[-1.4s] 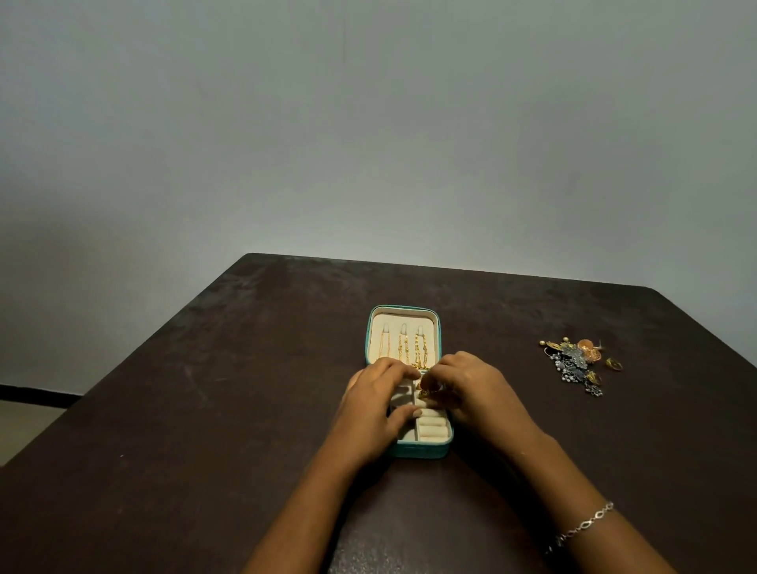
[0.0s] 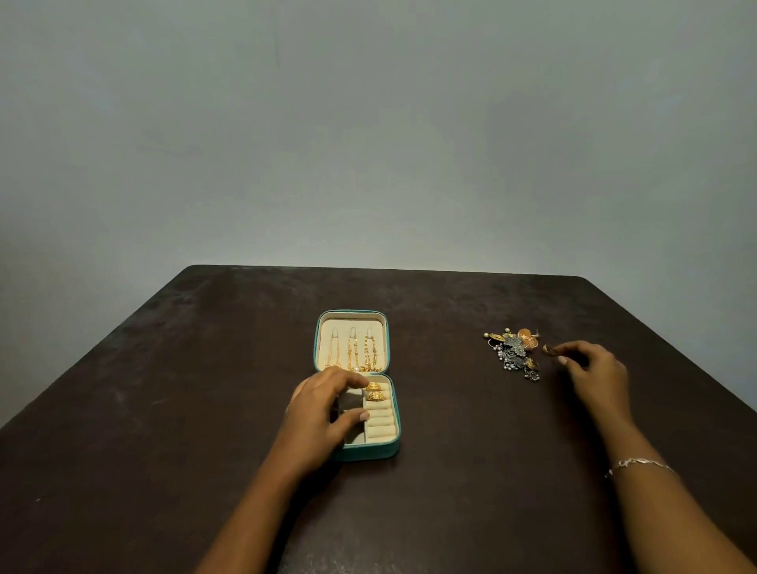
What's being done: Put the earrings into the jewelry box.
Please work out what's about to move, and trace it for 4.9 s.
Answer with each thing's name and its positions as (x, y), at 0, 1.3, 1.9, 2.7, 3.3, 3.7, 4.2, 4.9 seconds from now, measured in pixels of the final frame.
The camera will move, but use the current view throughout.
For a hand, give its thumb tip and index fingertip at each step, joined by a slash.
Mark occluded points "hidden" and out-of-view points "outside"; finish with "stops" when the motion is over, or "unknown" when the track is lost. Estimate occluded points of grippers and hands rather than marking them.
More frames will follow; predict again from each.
gold ring: (549, 350) (372, 393) (369, 400) (377, 397) stops
left hand: (368, 408)/(372, 385) (369, 395)/(372, 390) (368, 401)/(359, 404) (372, 406)/(368, 382) (372, 407)/(369, 393) (372, 408)/(369, 394) (362, 396)/(363, 393) (361, 397)/(361, 395)
right hand: (562, 358)/(555, 349) (383, 391)/(377, 398) (370, 400)/(370, 392) (384, 400)/(377, 388) (382, 410)/(377, 396) (394, 402)/(383, 406) (486, 372)/(478, 369) (527, 367)/(527, 362)

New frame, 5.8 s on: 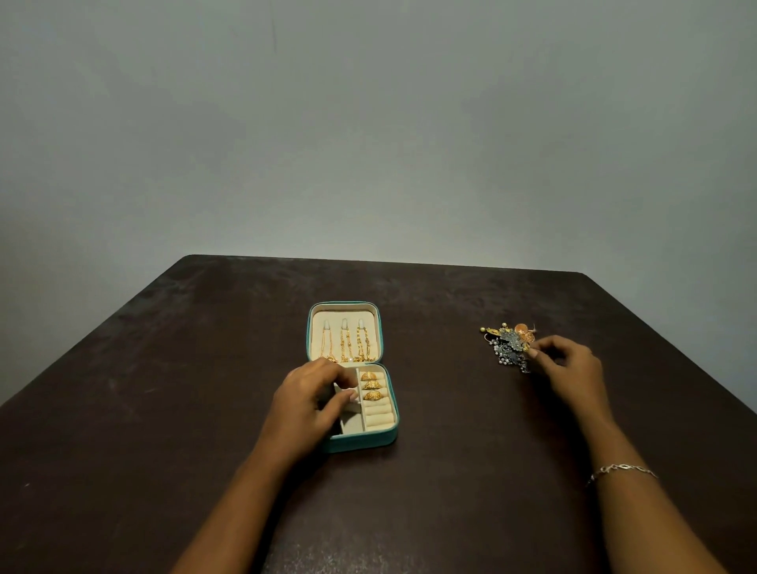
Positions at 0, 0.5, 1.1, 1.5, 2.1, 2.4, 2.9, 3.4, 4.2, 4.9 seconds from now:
gold ring: (529, 344) (395, 380) (368, 391) (383, 385) (375, 398) stops
left hand: (354, 392)/(353, 389) (367, 392)/(364, 382) (367, 397)/(360, 397) (370, 400)/(365, 380) (360, 395)/(365, 386) stops
right hand: (529, 350)/(526, 351) (400, 380)/(393, 381) (378, 398)/(370, 387) (390, 386)/(385, 379) (382, 403)/(379, 394) (381, 404)/(376, 386) (406, 406)/(385, 406) (418, 364)/(404, 344) (495, 341)/(493, 335) (486, 350)/(490, 345)

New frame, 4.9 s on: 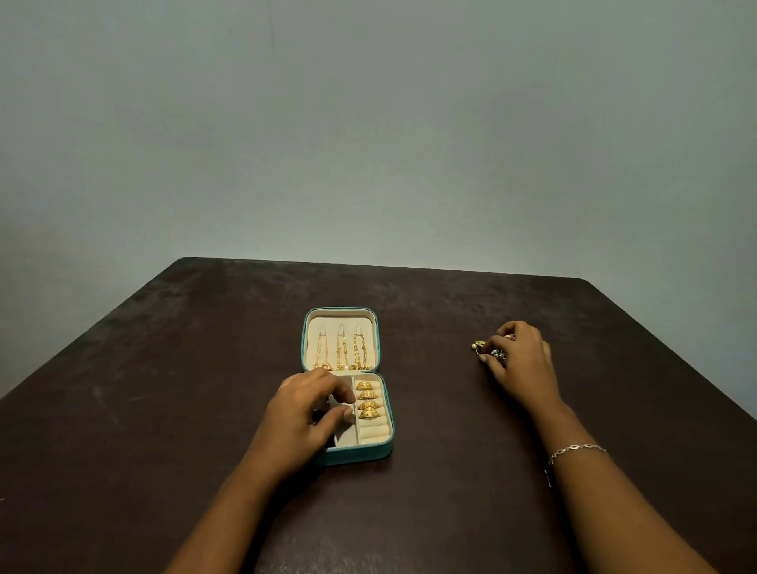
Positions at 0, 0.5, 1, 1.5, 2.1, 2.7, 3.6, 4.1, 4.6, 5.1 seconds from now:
silver ring: hidden (495, 340) (394, 369) (354, 392) (375, 376) (371, 418) stops
left hand: (352, 406)/(353, 408) (352, 406)/(353, 406) (364, 403)/(361, 393) (349, 395)/(342, 399) (379, 425)/(357, 395) (377, 447)/(355, 409) (379, 444)/(355, 416) stops
right hand: (484, 356)/(489, 352) (501, 335)/(494, 344) (397, 356)/(397, 372) (360, 383)/(355, 387) (382, 377)/(378, 378) (380, 416)/(382, 413) (385, 437)/(379, 417) (391, 405)/(374, 419) (397, 410)/(375, 423) (399, 405)/(371, 414)

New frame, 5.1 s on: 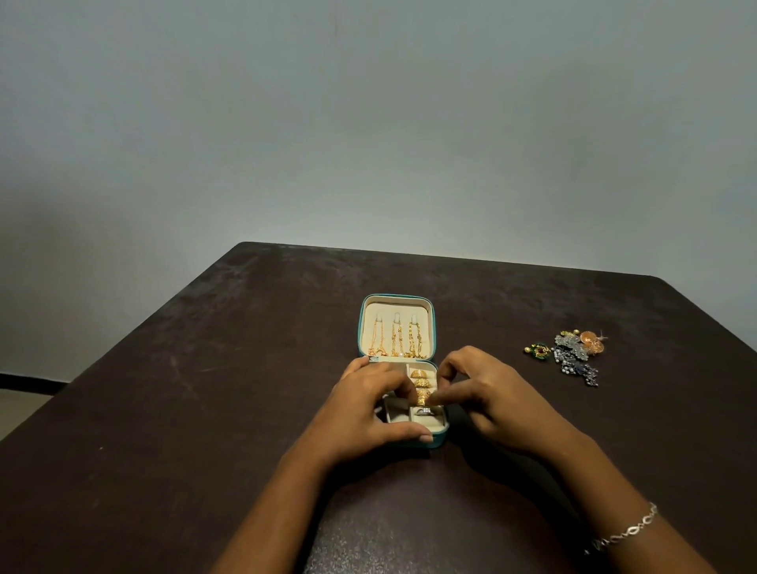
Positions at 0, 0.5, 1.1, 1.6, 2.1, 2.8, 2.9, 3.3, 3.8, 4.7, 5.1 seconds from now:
left hand: (433, 435)/(413, 403) (434, 435)/(416, 399) (434, 434)/(414, 403) (433, 435)/(413, 400) (436, 433)/(413, 401) (432, 430)/(424, 382) (434, 430)/(427, 379) (432, 432)/(425, 372) (424, 404)/(417, 361) (386, 365)/(396, 352) (436, 402)/(417, 367)
right hand: (458, 397)/(426, 404) (466, 397)/(428, 393) (428, 397)/(426, 387) (429, 409)/(426, 390) (424, 394)/(428, 386) (446, 382)/(422, 360) (447, 395)/(422, 371) (451, 383)/(427, 385) (472, 371)/(465, 335) (511, 416)/(493, 389) (464, 429)/(454, 363)

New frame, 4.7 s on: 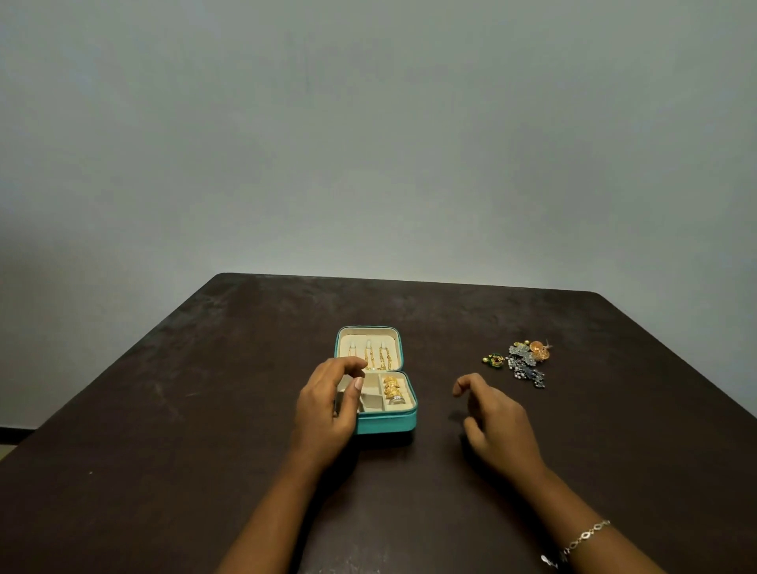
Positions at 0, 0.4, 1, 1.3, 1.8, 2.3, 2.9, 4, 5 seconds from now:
gold bell-shaped earring: (541, 354) (541, 354) (541, 354) (541, 354) (539, 359) (547, 359) (501, 396) (478, 379) (429, 382)
gold bell-shaped earring: (536, 347) (536, 347) (536, 347) (536, 347) (536, 347) (536, 347) (536, 347) (553, 366) (542, 422)
left hand: (360, 377)/(369, 366) (404, 407)/(388, 379) (510, 442)/(505, 417) (515, 410)/(504, 399) (511, 397)/(498, 390) (514, 399)/(510, 372) (501, 392)/(512, 375) (471, 374)/(491, 368) (427, 368)/(436, 352)
right hand: (471, 419)/(454, 395) (428, 427)/(420, 374) (544, 404)/(545, 382) (563, 374)/(557, 362) (542, 359)/(544, 351) (543, 369)/(550, 368) (543, 354)/(530, 372) (553, 360)/(553, 361) (547, 408)/(541, 401)

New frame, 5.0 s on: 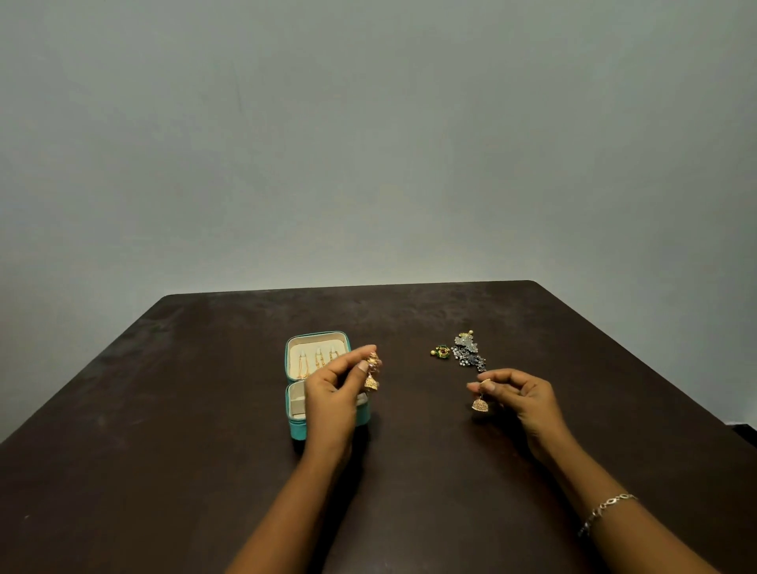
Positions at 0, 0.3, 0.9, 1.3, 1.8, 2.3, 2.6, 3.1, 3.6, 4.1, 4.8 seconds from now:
gold bell-shaped earring: (371, 375) (317, 382) (289, 398) (287, 399) (287, 400) (288, 400) (289, 400) (306, 397) (312, 406) (310, 408) hidden
gold bell-shaped earring: (480, 400) (461, 396) (332, 392) (314, 407) (315, 428) (317, 429) (316, 430) (312, 430) (312, 430) (312, 430) hidden
left hand: (369, 362)/(375, 346) (316, 369)/(316, 357) (285, 385)/(282, 375) (284, 385)/(279, 376) (285, 384)/(279, 376) (284, 382)/(279, 375) (290, 383)/(283, 374) (307, 382)/(304, 377) (296, 391)/(297, 383) (303, 412)/(307, 386) (284, 403)/(300, 385)
right hand: (483, 386)/(477, 381) (467, 381)/(459, 376) (337, 375)/(332, 374) (312, 385)/(309, 383) (306, 406)/(305, 406) (328, 399)/(311, 403) (326, 414)/(303, 417) (303, 393)/(291, 378) (312, 394)/(300, 382) (314, 398)/(294, 385) (306, 425)/(293, 424)

